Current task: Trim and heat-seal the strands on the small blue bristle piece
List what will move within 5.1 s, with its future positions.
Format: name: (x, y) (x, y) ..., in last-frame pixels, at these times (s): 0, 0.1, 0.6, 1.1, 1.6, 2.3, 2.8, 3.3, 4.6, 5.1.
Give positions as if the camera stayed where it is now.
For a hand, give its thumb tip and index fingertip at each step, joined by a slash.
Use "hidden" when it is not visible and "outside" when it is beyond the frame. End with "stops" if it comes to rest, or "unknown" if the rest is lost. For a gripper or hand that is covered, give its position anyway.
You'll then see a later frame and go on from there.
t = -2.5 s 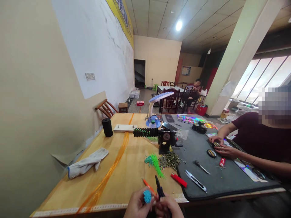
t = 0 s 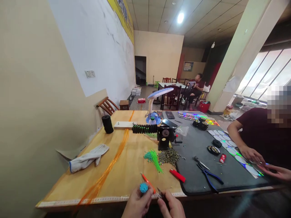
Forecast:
small blue bristle piece: (144, 188) (143, 189) (145, 191) (143, 191) (140, 185) (148, 190) (149, 191) (149, 192) (144, 187) (144, 189)
silver thread snips: (162, 196) (159, 197) (157, 195) (180, 173) (196, 174) stops
red lighter: (178, 176) (178, 176) (178, 176) (178, 176) (174, 174) (159, 191) (158, 191) hidden (175, 168) (176, 173)
left hand: (153, 187)/(151, 193) (153, 187)/(151, 193) (153, 189)/(152, 195) (154, 188)/(152, 194) (149, 184)/(148, 188) (145, 189)/(152, 187) (143, 193)/(152, 187) (143, 192)/(152, 188) (148, 185)/(148, 178) (148, 191)/(149, 181)
right hand: (158, 200)/(156, 200) (156, 201)/(154, 201) (156, 197)/(154, 207) (176, 180)/(176, 181) (178, 175)/(175, 171) (159, 175)/(157, 195) (157, 176)/(156, 194) unknown

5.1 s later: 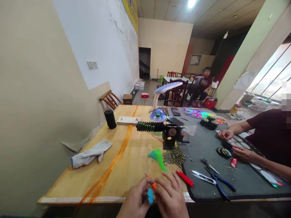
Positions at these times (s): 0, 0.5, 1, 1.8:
small blue bristle piece: (150, 195) (144, 193) (143, 192) (143, 191)
left hand: (154, 198)/(155, 187) (153, 194)/(152, 194) stops
right hand: (160, 192)/(155, 191) (161, 196)/(155, 188) (157, 196)/(154, 197) (156, 195)/(155, 198)

